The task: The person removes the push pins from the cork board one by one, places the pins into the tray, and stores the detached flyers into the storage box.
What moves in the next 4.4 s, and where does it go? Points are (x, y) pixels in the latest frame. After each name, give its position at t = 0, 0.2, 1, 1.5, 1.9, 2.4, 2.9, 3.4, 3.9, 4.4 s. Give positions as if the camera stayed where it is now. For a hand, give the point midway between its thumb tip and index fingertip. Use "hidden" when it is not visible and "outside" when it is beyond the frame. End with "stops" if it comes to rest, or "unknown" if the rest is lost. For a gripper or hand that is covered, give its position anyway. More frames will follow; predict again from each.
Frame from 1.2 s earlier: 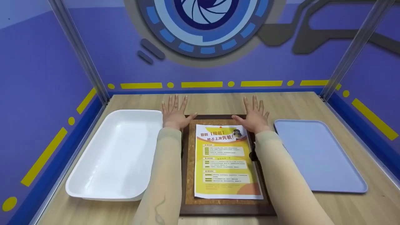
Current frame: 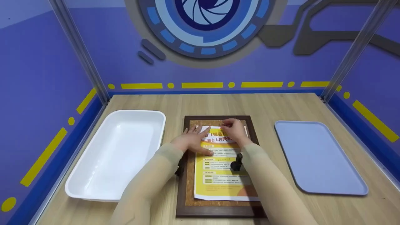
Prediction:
red push pin: (221, 128) (220, 128) (220, 129) (232, 127) (255, 125) (284, 129) (287, 143) stops
right hand: (224, 126) (222, 130) (224, 130) (235, 127) (258, 126) (286, 131) (289, 145) (291, 136) (265, 136) (258, 147)

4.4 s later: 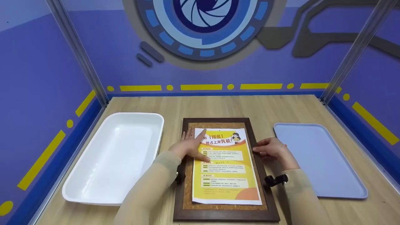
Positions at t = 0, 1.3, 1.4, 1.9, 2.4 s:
yellow and white printed flyer: (223, 164) (220, 157) (216, 155) (159, 153) (133, 153)
left hand: (210, 146) (197, 145) (192, 142) (139, 141) (115, 146)

